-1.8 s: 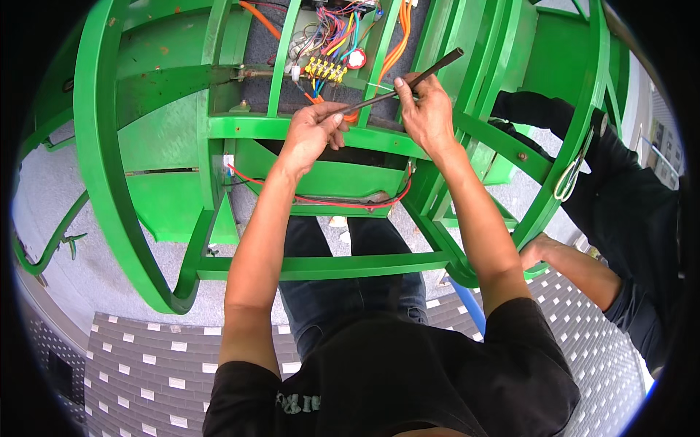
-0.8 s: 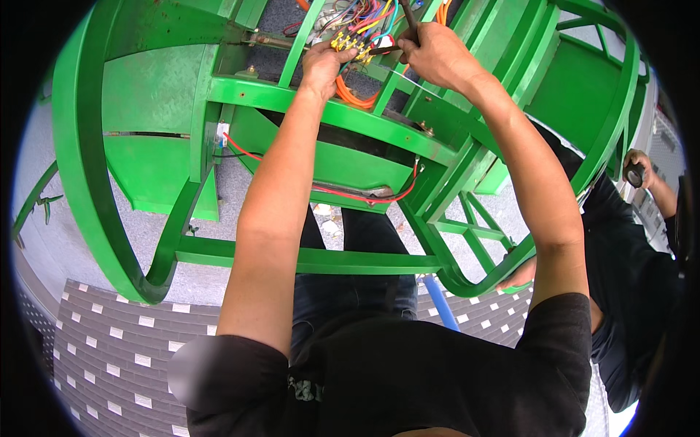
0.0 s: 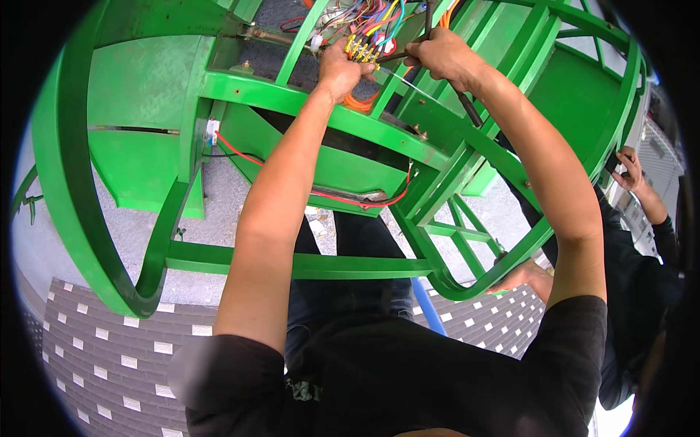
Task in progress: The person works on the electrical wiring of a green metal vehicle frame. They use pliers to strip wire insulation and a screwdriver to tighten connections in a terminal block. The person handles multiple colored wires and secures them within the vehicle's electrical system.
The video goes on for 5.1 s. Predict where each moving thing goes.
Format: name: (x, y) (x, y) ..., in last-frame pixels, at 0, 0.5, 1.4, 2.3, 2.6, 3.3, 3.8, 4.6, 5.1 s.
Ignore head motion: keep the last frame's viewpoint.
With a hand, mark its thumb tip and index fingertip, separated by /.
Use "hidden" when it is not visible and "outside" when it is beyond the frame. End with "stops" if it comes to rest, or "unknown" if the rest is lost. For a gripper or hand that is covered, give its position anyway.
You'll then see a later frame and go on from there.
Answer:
Y-shaped socket wrench: (428, 50) (431, 46) (445, 43) (424, 45) (420, 39) (422, 38) (430, 44) (408, 38) (416, 164)
left hand: (375, 65)/(367, 43) (372, 50)/(362, 50) (374, 52)/(366, 39) (374, 48)/(368, 48) (370, 49)/(361, 44) (367, 45)/(364, 46) (365, 50)/(365, 50) (367, 48)/(365, 48) (355, 42)/(353, 40)
right hand: (406, 48)/(410, 59) (400, 49)/(405, 51) (430, 48)/(424, 35) (394, 30)/(397, 43) (384, 34)/(392, 45) (410, 37)/(384, 27) (393, 45)/(391, 48) (400, 41)/(371, 30) (405, 161)/(417, 125)

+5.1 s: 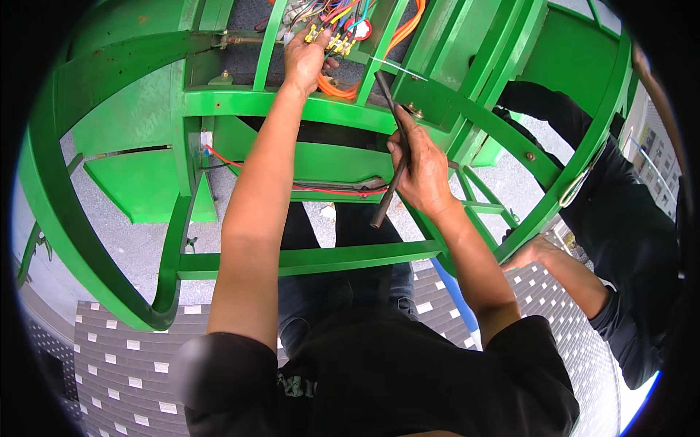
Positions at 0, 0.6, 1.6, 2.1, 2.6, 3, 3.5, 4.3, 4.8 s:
Y-shaped socket wrench: (406, 149) (386, 103) (378, 99) (372, 101) stops
left hand: (329, 32)/(327, 30) (309, 34)/(305, 31) (313, 30)/(302, 31) (315, 30)/(306, 32) (314, 32)/(308, 31) (315, 31)/(306, 33) (314, 32)/(309, 30) (314, 34)/(308, 30) (334, 48)/(338, 42)
right hand: (393, 148)/(400, 109) (380, 110)/(398, 72) (377, 77)/(386, 59) (341, 45)/(350, 43) (340, 45)/(350, 40) (347, 46)/(352, 41) (344, 47)/(350, 41) (356, 40)/(359, 36) (346, 29)/(355, 36)

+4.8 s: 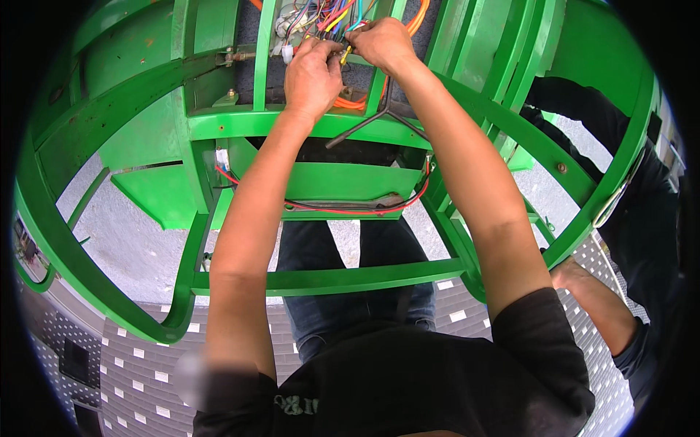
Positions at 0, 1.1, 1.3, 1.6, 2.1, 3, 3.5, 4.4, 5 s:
left hand: (336, 57)/(339, 50) (326, 56)/(325, 49) (322, 55)/(322, 47) (319, 53)/(322, 43) (325, 49)/(322, 44) (329, 52)/(333, 43) (330, 50)/(327, 47) (333, 53)/(335, 44) (337, 53)/(329, 46)
right hand: (349, 34)/(361, 41) (347, 29)/(342, 34) (345, 24)/(350, 30) (338, 15)/(343, 27) (339, 31)/(344, 36) (338, 36)/(340, 41) stops

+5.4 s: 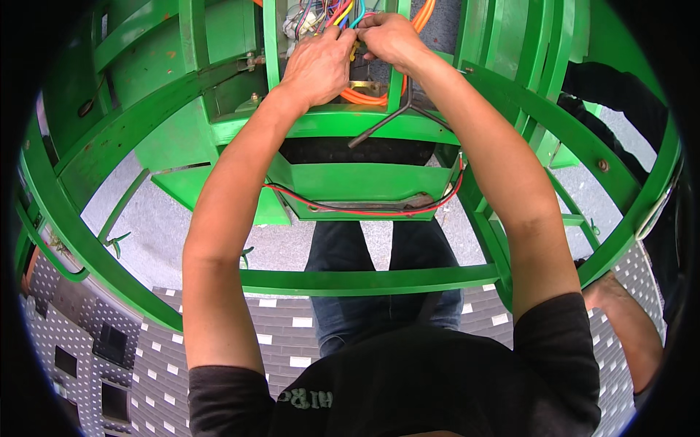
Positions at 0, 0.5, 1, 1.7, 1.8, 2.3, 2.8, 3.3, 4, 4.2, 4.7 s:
yellow terminal block: (350, 44) (337, 37) (333, 48) stops
left hand: (349, 51)/(346, 42) (354, 46)/(337, 51) outside outside outside (343, 68)/(335, 58) (357, 60)/(350, 56) stops
right hand: (356, 32)/(357, 29) (353, 31)/(356, 32) (352, 36)/(362, 32) (399, 46)/(415, 31) (406, 46)/(421, 31) (365, 32)/(371, 35) (361, 28)/(370, 36) (358, 27)/(366, 35) (367, 20)/(363, 30) (371, 11)/(370, 25) (358, 19)/(373, 33)

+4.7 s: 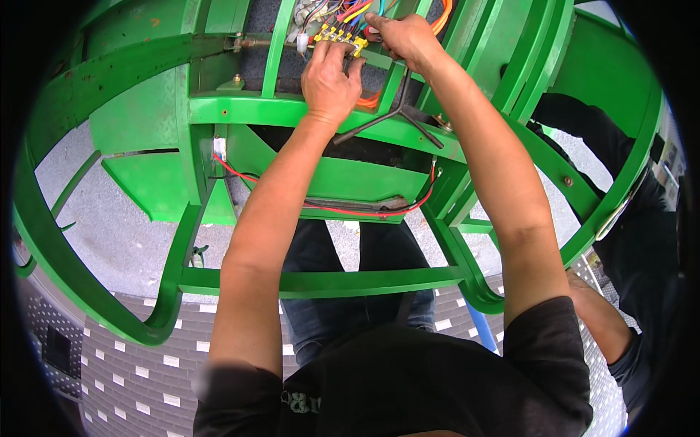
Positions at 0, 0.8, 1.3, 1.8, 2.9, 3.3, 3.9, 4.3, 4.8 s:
black wire with ring terminal: (337, 208) (338, 206) (341, 221) (343, 269) outside outside (388, 430) (404, 416) (390, 412)
white-handled scissors: (615, 214) (615, 214) (615, 214) (615, 214) (593, 276) outside outside (428, 423) (406, 411)
left hand: (361, 61)/(351, 52) (251, 163)/(253, 168) (341, 220)/(333, 227) (240, 183)/(262, 176) outside outside outside outside outside
right hand: (367, 20)/(375, 37) (431, 182)/(432, 187) (444, 191)/(442, 187) (436, 277)/(436, 277) (559, 318)/(576, 284) outside outside/(441, 425) (420, 424)/(442, 411) (411, 409)/(425, 408)

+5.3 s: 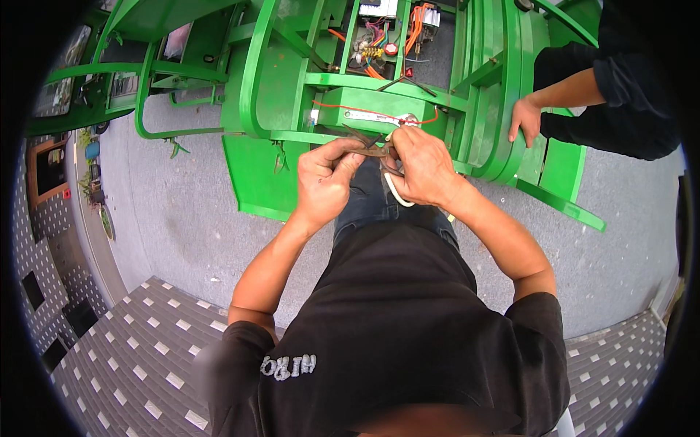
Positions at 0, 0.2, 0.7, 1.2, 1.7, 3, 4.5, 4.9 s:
black wire with ring terminal: (370, 144) (369, 146) (369, 150) (369, 141) (369, 145) (367, 127) (365, 147) (365, 142)
white-handled scissors: (383, 153) (383, 155) (380, 156) (381, 144) (385, 144) (381, 139) (381, 165) (384, 151)
left hand: (361, 154)/(365, 146) (362, 158)/(368, 150) (359, 158)/(368, 158) (360, 146)/(364, 139) (364, 142)/(373, 141) (361, 138)/(373, 148) (364, 150)/(368, 170) (362, 152)/(370, 153)
right hand: (385, 162)/(397, 148) (389, 162)/(399, 148) (392, 161)/(397, 141) (388, 149)/(399, 133) (394, 147)/(403, 132) (392, 149)/(399, 135) (370, 183)/(374, 194) (376, 155)/(377, 170)

